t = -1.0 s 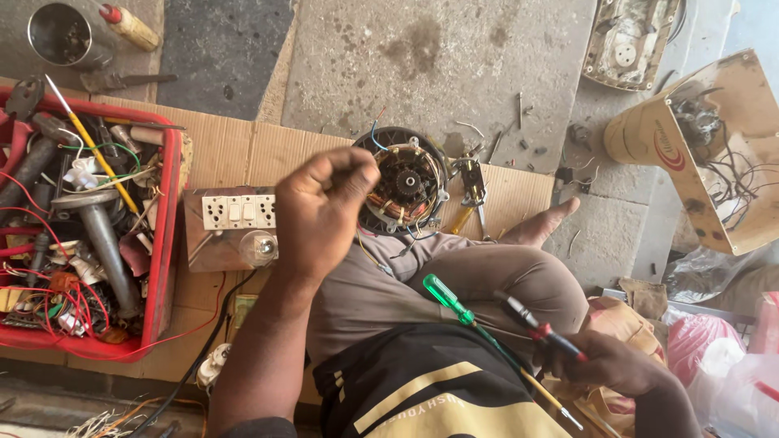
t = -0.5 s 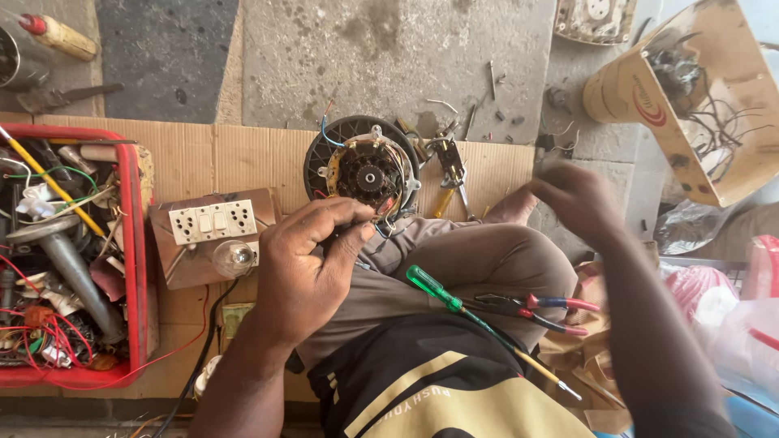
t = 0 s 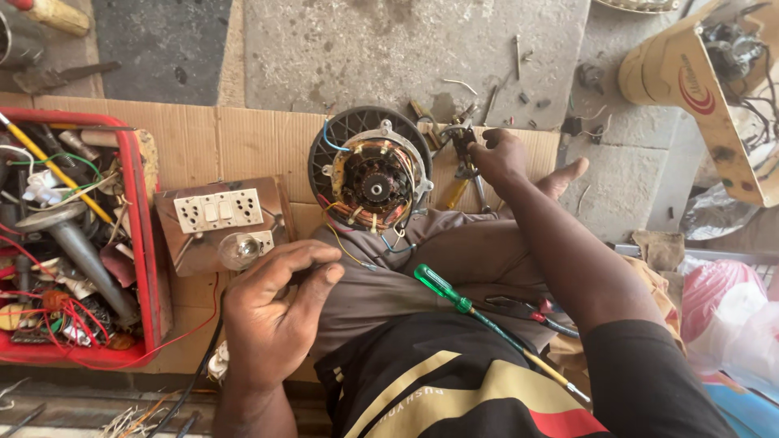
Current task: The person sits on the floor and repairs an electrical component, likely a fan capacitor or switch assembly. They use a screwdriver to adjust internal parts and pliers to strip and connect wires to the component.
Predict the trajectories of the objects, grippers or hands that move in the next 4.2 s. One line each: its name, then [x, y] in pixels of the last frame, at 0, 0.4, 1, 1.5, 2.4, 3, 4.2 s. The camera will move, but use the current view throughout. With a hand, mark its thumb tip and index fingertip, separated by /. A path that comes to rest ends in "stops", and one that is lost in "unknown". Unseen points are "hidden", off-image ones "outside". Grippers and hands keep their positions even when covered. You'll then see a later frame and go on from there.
metal switch assembly: [464, 148] [465, 145] [451, 176] [432, 207] [442, 198] [453, 174] [513, 214]
left hand: [335, 269]/[327, 253] [364, 257]/[359, 242] [336, 234]/[336, 216] [185, 266]/[165, 253] [353, 244]/[351, 231] [385, 263]/[376, 246] [395, 278]/[390, 265]
right hand: [462, 137]/[482, 125] [463, 134]/[473, 128] [452, 156]/[457, 148] [433, 161]/[437, 164] [431, 181]/[432, 176] [476, 140]/[479, 137] [526, 214]/[513, 198]

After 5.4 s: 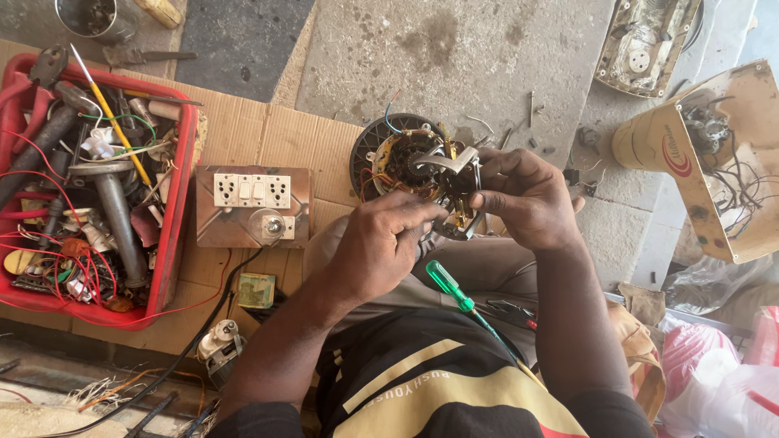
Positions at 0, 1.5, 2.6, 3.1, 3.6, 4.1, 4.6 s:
left hand: [426, 224]/[445, 210] [432, 230]/[443, 222] stops
right hand: [477, 199]/[490, 178] [475, 232]/[482, 210] [460, 232]/[452, 247] [460, 242]/[463, 231] [456, 230]/[449, 241] [448, 247]/[457, 232] [471, 240]/[455, 240]

